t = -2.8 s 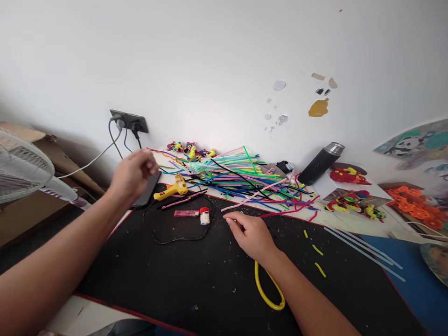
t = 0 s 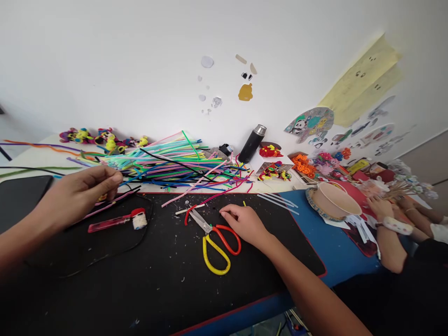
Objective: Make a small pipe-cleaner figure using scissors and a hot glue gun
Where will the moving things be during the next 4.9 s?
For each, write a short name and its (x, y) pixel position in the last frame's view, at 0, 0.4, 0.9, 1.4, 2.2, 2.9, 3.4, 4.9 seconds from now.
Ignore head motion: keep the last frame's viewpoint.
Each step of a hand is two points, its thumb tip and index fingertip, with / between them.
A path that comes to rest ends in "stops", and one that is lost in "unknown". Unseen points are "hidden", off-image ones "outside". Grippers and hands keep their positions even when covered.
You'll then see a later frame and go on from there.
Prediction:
left hand: (125, 177)/(111, 193) (119, 172)/(100, 190) (125, 177)/(107, 196) (138, 186)/(126, 202) (166, 224)/(161, 226) (161, 219)/(160, 221) (160, 222)/(167, 225) (113, 168)/(118, 171)
right hand: (223, 213)/(219, 215) (223, 212)/(219, 212) (215, 210)/(212, 208) (204, 201)/(207, 206) (170, 211)/(176, 216) (162, 216)/(167, 221) (163, 221)/(168, 224) (238, 204)/(240, 208)

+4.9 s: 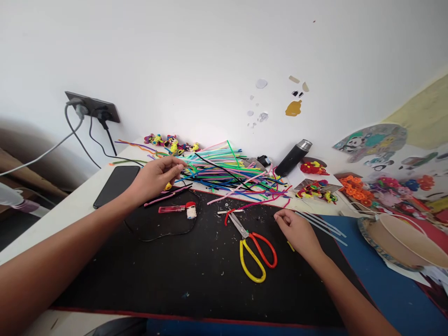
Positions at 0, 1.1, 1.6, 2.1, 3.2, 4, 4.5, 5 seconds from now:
black pipe cleaner: hidden hidden hidden hidden (178, 188) (186, 191) (192, 193) (192, 200)
left hand: (186, 167)/(185, 169) (191, 177)/(189, 176) (191, 179)/(189, 178) (194, 180)/(190, 179) (185, 189)/(183, 190) (188, 179)/(184, 182) (208, 197)/(201, 200) (211, 205)/(205, 208)
right hand: (276, 216)/(276, 221) (266, 213)/(263, 216) (265, 218)/(263, 218) (265, 219)/(264, 223) (235, 210)/(230, 214) (218, 199)/(212, 203) (216, 199)/(211, 202) (214, 201)/(211, 204)

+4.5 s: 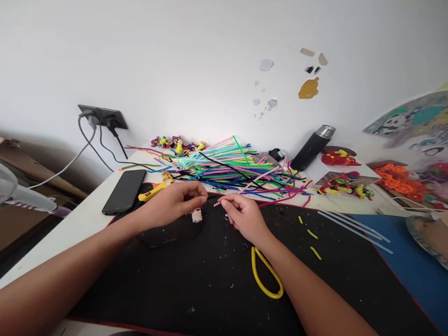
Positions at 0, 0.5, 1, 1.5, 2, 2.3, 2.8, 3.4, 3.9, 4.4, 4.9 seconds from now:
black pipe cleaner: (193, 196) (194, 204) (202, 191) (220, 169) (224, 166) (210, 174) (203, 179) (194, 222) (185, 270) stops
left hand: (211, 200)/(205, 203) (215, 208)/(210, 211) (200, 185)/(207, 182) (155, 148)/(148, 147) (180, 171)/(177, 147) (231, 191)/(228, 190) (237, 195)/(229, 190) (186, 153)/(180, 144) (210, 169)/(209, 164) (202, 156)/(225, 169) (216, 169)/(235, 182)
right hand: (222, 200)/(218, 204) (219, 204)/(217, 206) (233, 189)/(234, 196) (248, 182)/(247, 191) (249, 182)/(250, 190) (243, 184)/(244, 194) (238, 186)/(238, 196) (239, 187)/(239, 195) (215, 214)/(214, 220) (235, 189)/(230, 192) (223, 207)/(223, 208)

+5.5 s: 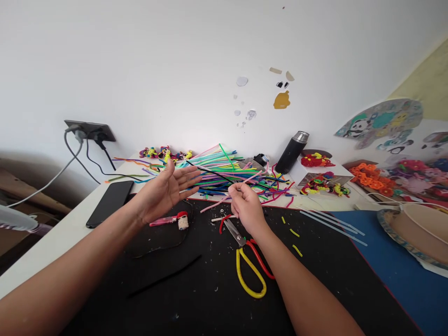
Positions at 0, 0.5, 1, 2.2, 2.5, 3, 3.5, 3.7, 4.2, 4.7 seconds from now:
black pipe cleaner: (167, 277) (167, 277) (167, 277) (167, 277) (167, 277) (167, 277) (167, 277) (167, 277) (167, 277) (183, 249)
left hand: (175, 158)/(199, 168) (177, 158)/(199, 171) (212, 214)/(227, 200) (210, 221)/(212, 228) (207, 223)/(210, 229) (255, 216)/(257, 220) (237, 215)/(241, 221) (210, 246)/(209, 248) (179, 269)/(179, 277) (178, 253)/(166, 258)
right hand: (229, 186)/(231, 193) (234, 185)/(240, 192) (211, 205)/(210, 209) (233, 185)/(227, 189) (240, 180)/(234, 183) (262, 169)/(257, 172) (257, 171)/(251, 175) (244, 176)/(239, 180) (213, 205)/(209, 211) (211, 211)/(208, 212)

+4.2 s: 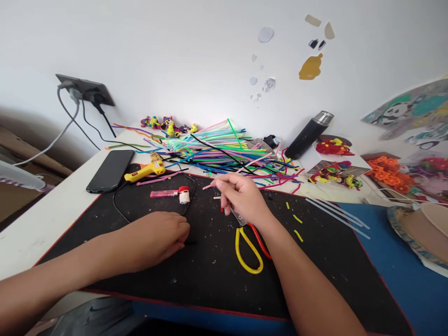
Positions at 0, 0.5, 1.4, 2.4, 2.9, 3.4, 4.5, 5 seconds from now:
black pipe cleaner: (188, 244) (181, 223) (197, 183) (186, 184) (193, 158) (186, 156) (195, 159) (189, 150)
left hand: (177, 240)/(176, 248) (176, 227)/(163, 230) (202, 190)/(191, 194) (200, 186)/(194, 190) (210, 202)/(209, 204) (210, 172)/(206, 175) (213, 181)/(210, 186) (216, 170)/(209, 177)
right hand: (216, 182)/(211, 188) (213, 188)/(210, 189) (196, 210)/(195, 214) (207, 186)/(209, 189) (220, 172)/(221, 181) (214, 177)/(213, 185) (213, 190)/(217, 193) (215, 178)/(215, 186)

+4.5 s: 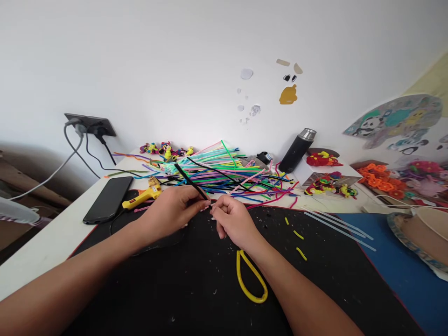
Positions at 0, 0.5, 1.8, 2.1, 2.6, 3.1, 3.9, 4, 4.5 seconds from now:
black pipe cleaner: (191, 182) (185, 175) (184, 181) (184, 181) (200, 176) (192, 172) (181, 181) (184, 179) (196, 174)
left hand: (209, 203)/(207, 207) (211, 192)/(206, 199) (213, 193)/(206, 203) (216, 196)/(208, 205) (210, 200)/(203, 208) (208, 195)/(198, 207) (211, 201)/(205, 207) (210, 200)/(203, 209) (209, 199)/(199, 207)
right hand: (210, 211)/(214, 214) (211, 200)/(212, 207) (215, 197)/(216, 201) (215, 198)/(217, 203) (211, 214)/(213, 216) (208, 207)/(210, 210) (212, 204)/(215, 209) (211, 207)/(214, 211) (209, 208)/(210, 211)

